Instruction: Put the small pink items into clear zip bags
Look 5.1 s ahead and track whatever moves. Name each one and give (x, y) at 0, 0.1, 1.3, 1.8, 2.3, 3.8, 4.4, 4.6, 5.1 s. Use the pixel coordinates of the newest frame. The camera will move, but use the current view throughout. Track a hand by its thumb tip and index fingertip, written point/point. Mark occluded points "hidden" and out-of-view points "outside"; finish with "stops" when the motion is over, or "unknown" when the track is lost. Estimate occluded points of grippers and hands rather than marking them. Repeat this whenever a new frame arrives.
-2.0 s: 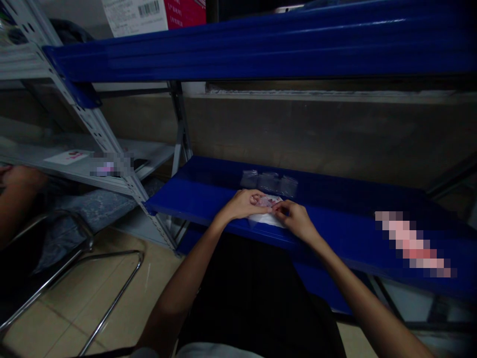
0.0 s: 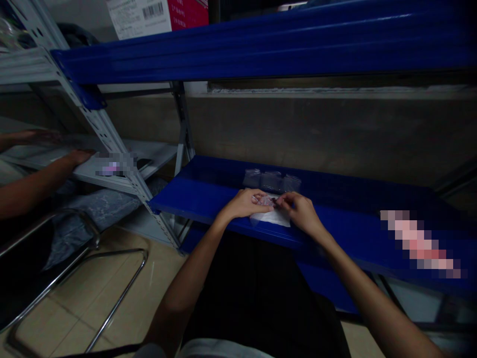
clear zip bag: (262, 209) (263, 209) (264, 209) (265, 209) (267, 208) (283, 213) (285, 214) (290, 220) (290, 222)
left hand: (274, 211)/(270, 199) (275, 212)/(272, 201) (275, 211)/(272, 200) (276, 210)/(273, 199) (276, 213)/(273, 202) (285, 200)/(280, 201) (288, 203)/(284, 205) (296, 207)/(291, 209) (295, 209)/(293, 212)
right hand: (279, 202)/(276, 205) (278, 198)/(276, 202) (277, 198)/(274, 200) (282, 204)/(279, 206) (282, 205)/(279, 207) (296, 206)/(293, 209) (295, 205)/(294, 211) (296, 208)/(296, 214) (294, 209)/(294, 215)

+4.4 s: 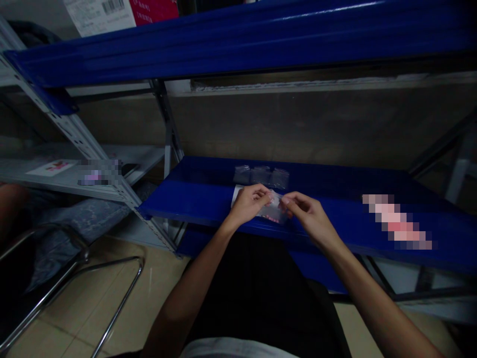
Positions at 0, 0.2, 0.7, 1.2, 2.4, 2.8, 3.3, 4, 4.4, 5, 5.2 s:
clear zip bag: (272, 208) (277, 213) (277, 215) (291, 214) (296, 213) (294, 216) stops
clear zip bag: (279, 179) (279, 179) (279, 179) (279, 179) (279, 179) (279, 179) (283, 179) (286, 195) (268, 196) (263, 197) (261, 194)
left hand: (275, 196)/(272, 199) (283, 199)/(279, 202) (282, 202)/(280, 205) (291, 205)/(289, 207) (293, 213)/(291, 215) (285, 199)/(284, 199) (277, 181)/(278, 182) (281, 198)/(276, 193) (279, 208)/(270, 184) (260, 189)/(255, 181) (272, 209)/(262, 179)
right hand: (282, 198)/(281, 203) (283, 201)/(283, 206) (281, 202)/(282, 208) (295, 202)/(294, 206) (302, 214)/(295, 208) (300, 197)/(297, 195) (288, 182)/(290, 175) (286, 193)/(289, 183) (272, 198)/(278, 201) (277, 193)/(278, 198) (270, 197)/(269, 201)

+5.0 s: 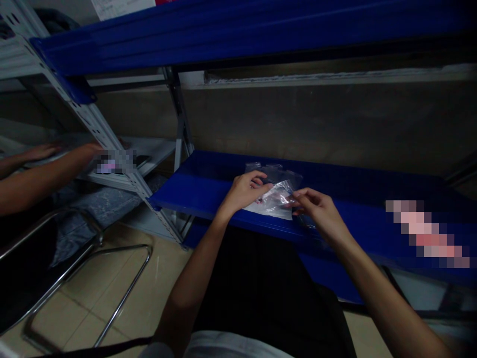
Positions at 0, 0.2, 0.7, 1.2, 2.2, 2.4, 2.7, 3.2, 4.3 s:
clear zip bag: (278, 196) (275, 192) (274, 196) (256, 187) (273, 202) (270, 208) (271, 208) (262, 201) (268, 208)
left hand: (273, 187)/(268, 178) (286, 209)/(276, 177) (285, 207)/(279, 185) (267, 197)/(260, 178) (279, 208)/(276, 196) (284, 214)/(285, 201) (289, 217)/(290, 203) (277, 203)/(273, 192) (283, 213)/(283, 202)
right hand: (292, 193)/(292, 198) (285, 196)/(282, 200) (279, 199)/(278, 200) (282, 199)/(277, 199) (288, 197)/(289, 197) (285, 200)/(283, 198) (284, 200)/(282, 201) (290, 202)/(284, 201) (281, 198)/(278, 200)

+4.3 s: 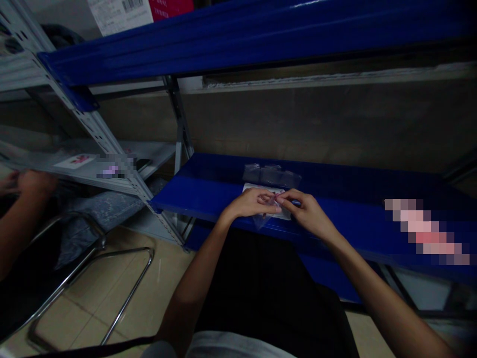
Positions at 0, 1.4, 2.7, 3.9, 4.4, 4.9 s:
left hand: (281, 213)/(281, 202) (280, 211)/(277, 199) (274, 207)/(269, 196) (277, 209)/(274, 199) (275, 207)/(271, 197) (277, 210)/(274, 200)
right hand: (279, 198)/(276, 201) (284, 196)/(282, 198) (288, 198)/(286, 200) (285, 191)/(283, 193) (284, 200)/(280, 201) (279, 193)/(279, 196)

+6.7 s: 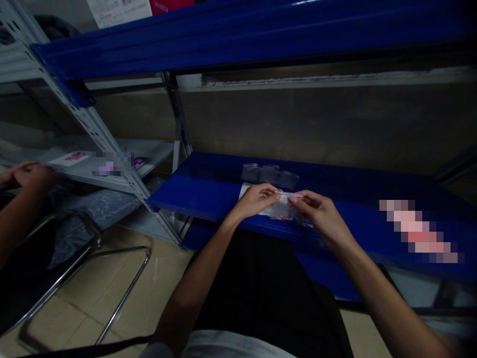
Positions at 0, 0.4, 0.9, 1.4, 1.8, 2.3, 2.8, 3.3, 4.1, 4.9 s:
clear zip bag: (281, 206) (280, 207) (282, 211) (301, 212) (330, 207) (335, 216) (329, 218) stops
clear zip bag: (271, 174) (271, 174) (271, 174) (271, 174) (271, 174) (271, 174) (271, 174) (273, 174) (283, 182) (277, 195)
left hand: (284, 198)/(281, 197) (286, 199)/(282, 200) (290, 202)/(289, 203) (297, 203)/(305, 200) (322, 198)/(322, 186) (328, 210)/(323, 196) (322, 219)/(312, 212) (268, 177)/(264, 172) (281, 185)/(274, 177) (277, 203)/(278, 191)
right hand: (290, 197)/(289, 199) (286, 200)/(287, 204) (288, 202)/(288, 207) (305, 202)/(302, 204) (335, 215)/(336, 208) (334, 218)/(333, 201) (323, 213)/(317, 207) (278, 173)/(279, 166) (290, 186)/(292, 183) (283, 197)/(283, 184)

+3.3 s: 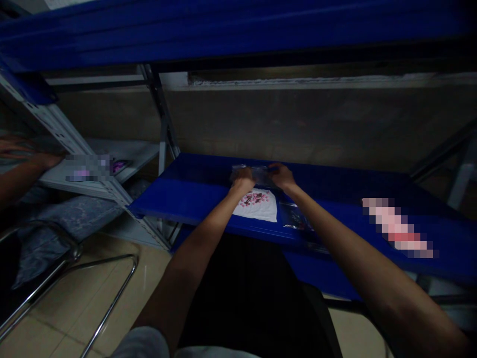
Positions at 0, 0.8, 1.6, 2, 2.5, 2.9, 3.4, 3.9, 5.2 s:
clear zip bag: (261, 176) (270, 185) (264, 199) (262, 197) (257, 195) (255, 194) (253, 195) (234, 193) (254, 209)
left hand: (256, 180)/(253, 174) (268, 188)/(261, 179) (264, 207)/(265, 194) (254, 209)/(259, 193) (245, 195)/(247, 189) (261, 206)/(258, 182) (261, 203)/(256, 182) (243, 201)/(239, 186) (271, 218)/(271, 206)
right hand: (267, 175)/(267, 168) (277, 189)/(279, 186) (269, 201)/(270, 187) (273, 197)/(279, 199) (269, 199)/(273, 204) (263, 200)/(267, 206) (265, 197)/(263, 195) (255, 190)/(251, 191) (266, 202)/(265, 201)

